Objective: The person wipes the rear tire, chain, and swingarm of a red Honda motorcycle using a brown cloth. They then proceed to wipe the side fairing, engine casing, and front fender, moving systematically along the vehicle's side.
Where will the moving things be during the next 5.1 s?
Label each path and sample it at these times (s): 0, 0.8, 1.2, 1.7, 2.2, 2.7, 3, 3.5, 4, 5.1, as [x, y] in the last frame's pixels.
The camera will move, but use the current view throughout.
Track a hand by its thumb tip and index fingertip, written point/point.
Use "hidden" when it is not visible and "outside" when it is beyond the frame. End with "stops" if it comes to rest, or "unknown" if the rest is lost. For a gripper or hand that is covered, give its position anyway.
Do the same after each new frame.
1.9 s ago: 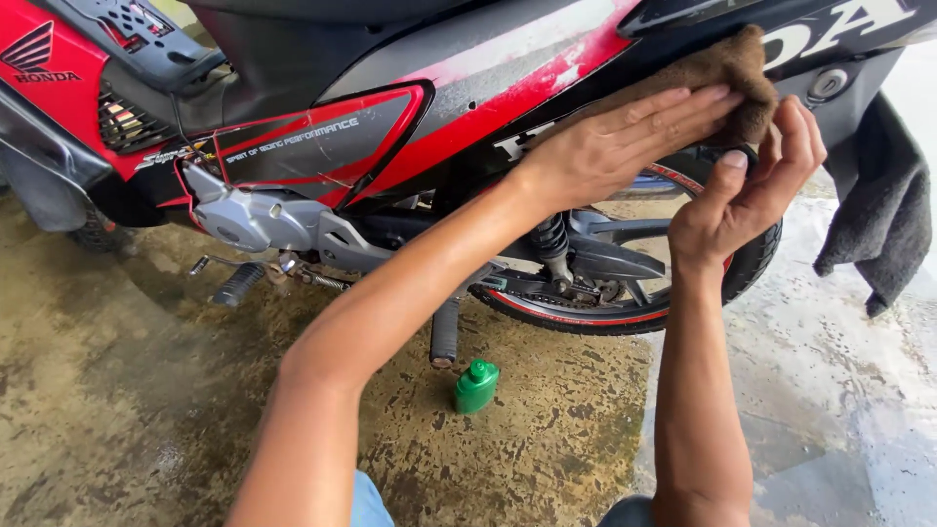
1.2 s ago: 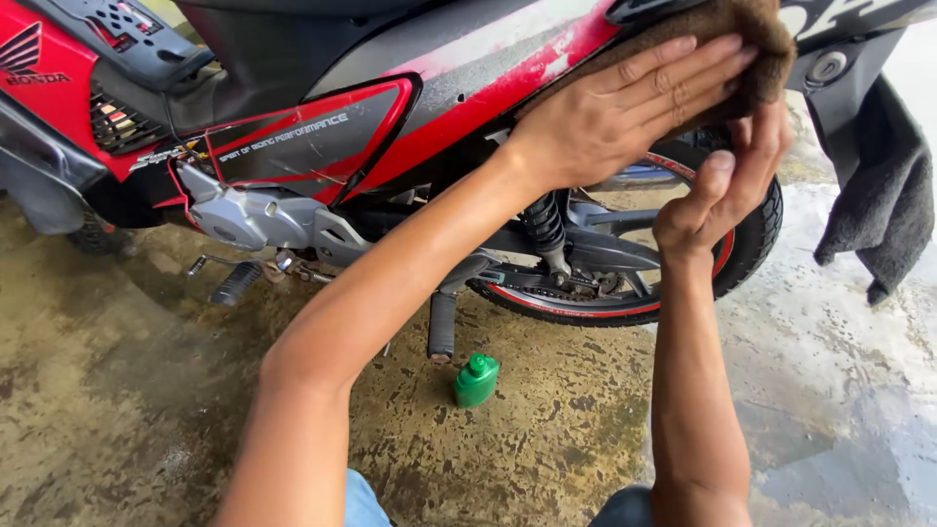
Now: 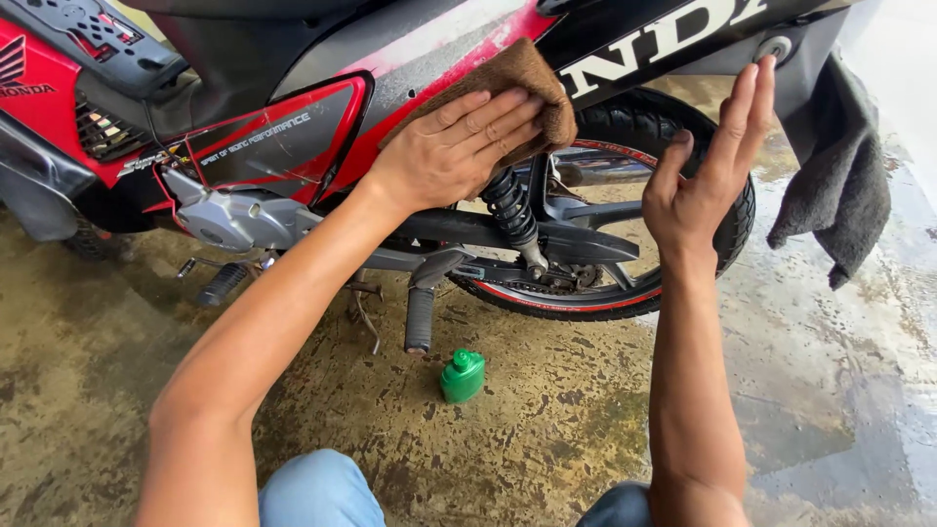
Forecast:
brown cloth: [505, 97] [474, 109] [480, 112] [497, 100] [429, 129] [462, 67] [529, 37] [575, 30] [644, 31] [644, 46]
left hand: [497, 143]/[535, 114] [469, 160]/[493, 129] [474, 156]/[505, 129] [486, 142]/[521, 119] [406, 168]/[445, 145] [403, 143]/[394, 75] [419, 122]/[396, 18] [439, 100]/outside [433, 93]/outside [427, 92]/outside
right hand: [689, 142]/[748, 72] [681, 144]/[732, 69] [620, 145]/[651, 77] [633, 138]/[663, 86] [475, 172]/[494, 158] [406, 140]/[436, 78] [465, 81]/[502, 26] [524, 52]/[568, 8] [656, 18]/outside [691, 7]/outside

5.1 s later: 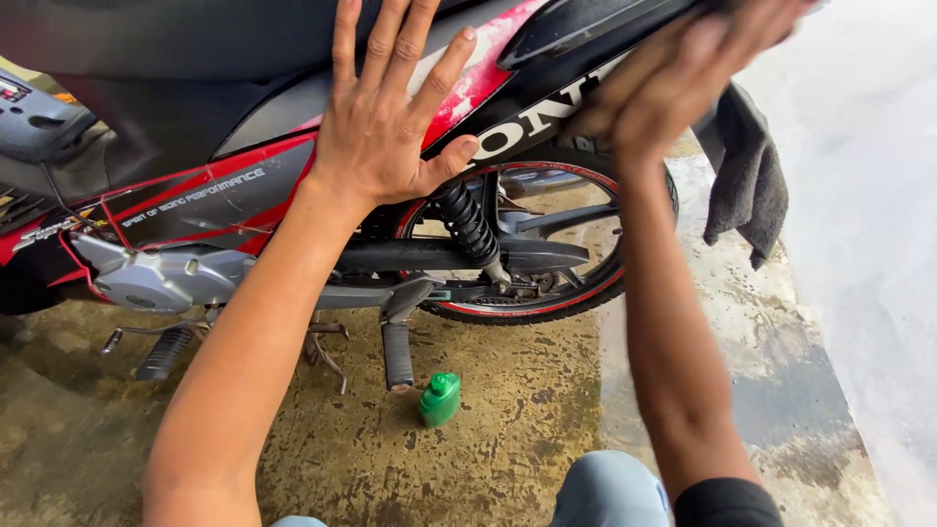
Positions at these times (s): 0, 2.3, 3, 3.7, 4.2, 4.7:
brown cloth: [666, 70] [751, 42] [783, 37] [689, 68] [630, 82] [662, 64]
left hand: [483, 134]/[475, 30] [491, 135]/[491, 39] [494, 139]/[491, 40] [485, 134]/[486, 40] [483, 144]/[477, 43] [458, 136]/[454, 33]
right hand: [711, 34]/outside outside [737, 27]/outside [700, 45]/[777, 1] [664, 70]/[738, 28] [664, 48]/[741, 4]

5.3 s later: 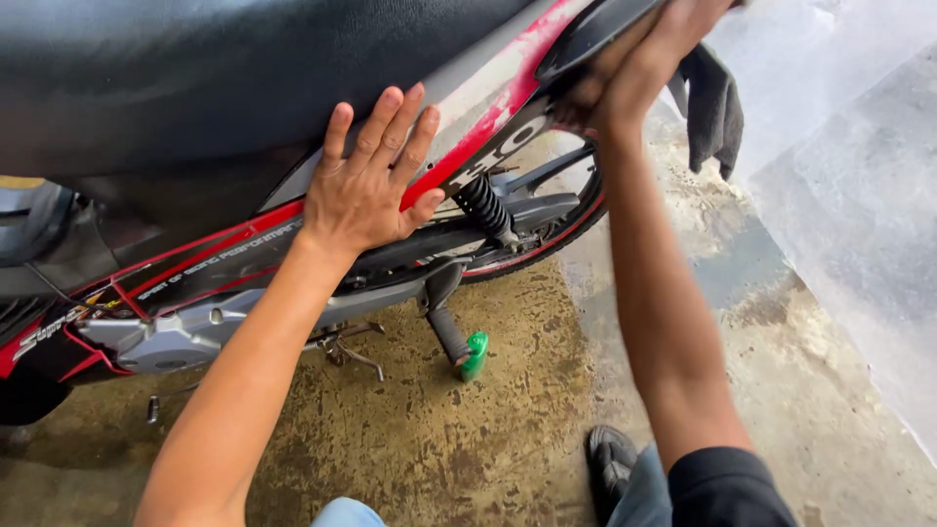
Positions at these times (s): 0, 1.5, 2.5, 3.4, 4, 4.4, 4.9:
brown cloth: [608, 73] hidden [500, 111] [397, 185] [528, 69] [339, 199] [534, 60]
left hand: [446, 182]/[434, 106] [475, 159]/[444, 74] [464, 197]/[440, 112] [439, 203]/[395, 168] [558, 114]/[559, 51] [385, 214]/[338, 173] [580, 91]/[564, 30]

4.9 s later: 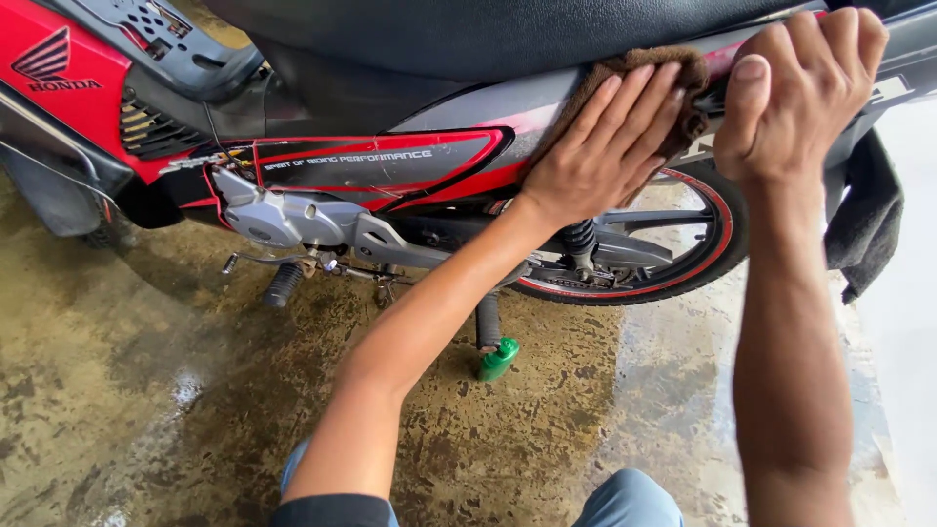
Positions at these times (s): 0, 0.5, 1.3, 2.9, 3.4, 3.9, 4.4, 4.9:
brown cloth: [637, 102] [418, 156] [434, 151] [451, 191] [569, 140] [426, 193] [442, 194] [601, 178]
left hand: [665, 146]/[673, 88] [449, 179]/[415, 139] [470, 181]/[438, 134] [471, 208]/[493, 199] [581, 167]/[626, 152] [432, 221]/[463, 207] [443, 224]/[474, 208] [612, 203]/[666, 195]
right hand: [756, 49]/[746, 66] [769, 46]/[763, 71] [763, 52]/[776, 75] unknown

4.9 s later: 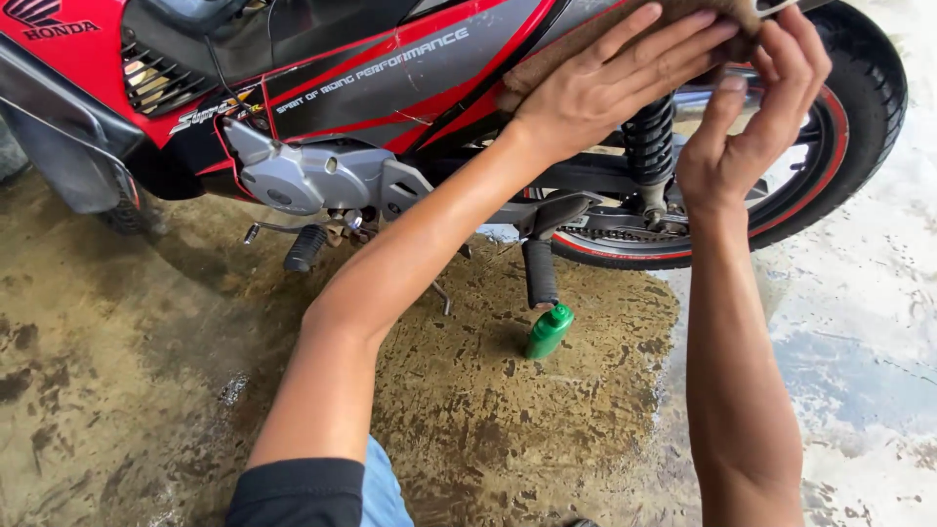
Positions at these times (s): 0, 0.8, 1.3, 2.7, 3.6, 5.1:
brown cloth: [637, 41] [652, 9] [616, 18] [438, 178] [495, 135] [690, 20]
left hand: [652, 78]/[723, 43] [640, 35]/outside [426, 119]/[410, 48] [387, 132]/[371, 152] [472, 168]/[455, 127] [383, 111]/[357, 36]
right hand: [732, 72]/[762, 23] [565, 128]/[629, 42] outside [482, 182]/[472, 129] [514, 119]/[511, 111] outside

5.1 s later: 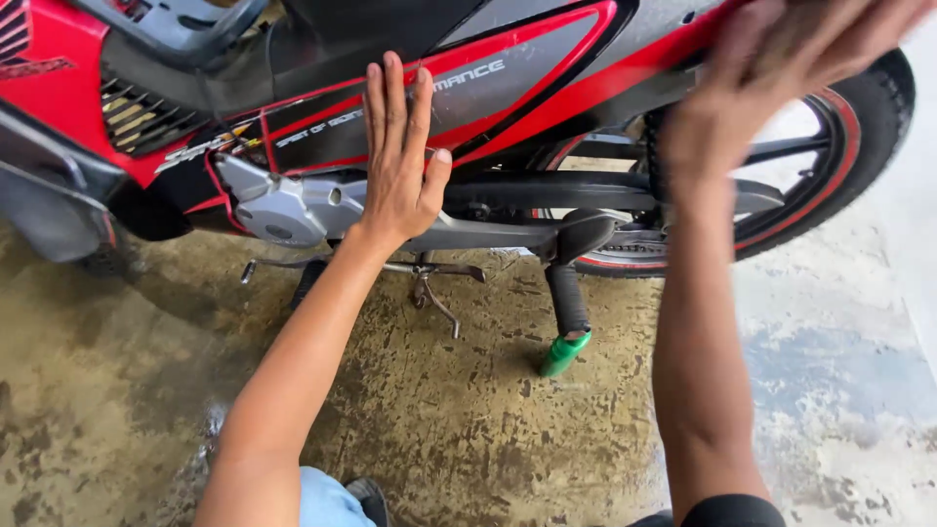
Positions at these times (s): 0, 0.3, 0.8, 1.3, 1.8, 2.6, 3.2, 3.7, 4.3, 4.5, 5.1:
brown cloth: [776, 51] [559, 138] [727, 83] [676, 119] [475, 177] [580, 130] [504, 151] [438, 100] [601, 64] [463, 132] [416, 142]
left hand: [442, 149]/[426, 77] [450, 142]/[428, 76] [439, 145]/[418, 80] [425, 154]/[423, 98] [421, 154]/[417, 103] [389, 162]/[379, 116] [370, 146]/[361, 112] [376, 144]/[357, 93] [366, 142]/[355, 104] [356, 141]/[343, 101] [416, 178]/[430, 148]
right hand: [764, 2]/outside [513, 171]/[515, 136] [703, 67]/[794, 66] [647, 120]/[716, 117] [455, 195]/[457, 172] [545, 158]/[550, 136] [488, 158]/[470, 146] [427, 154]/[385, 112] [533, 89]/[536, 57] [466, 157]/[414, 144] [446, 148]/[444, 115]

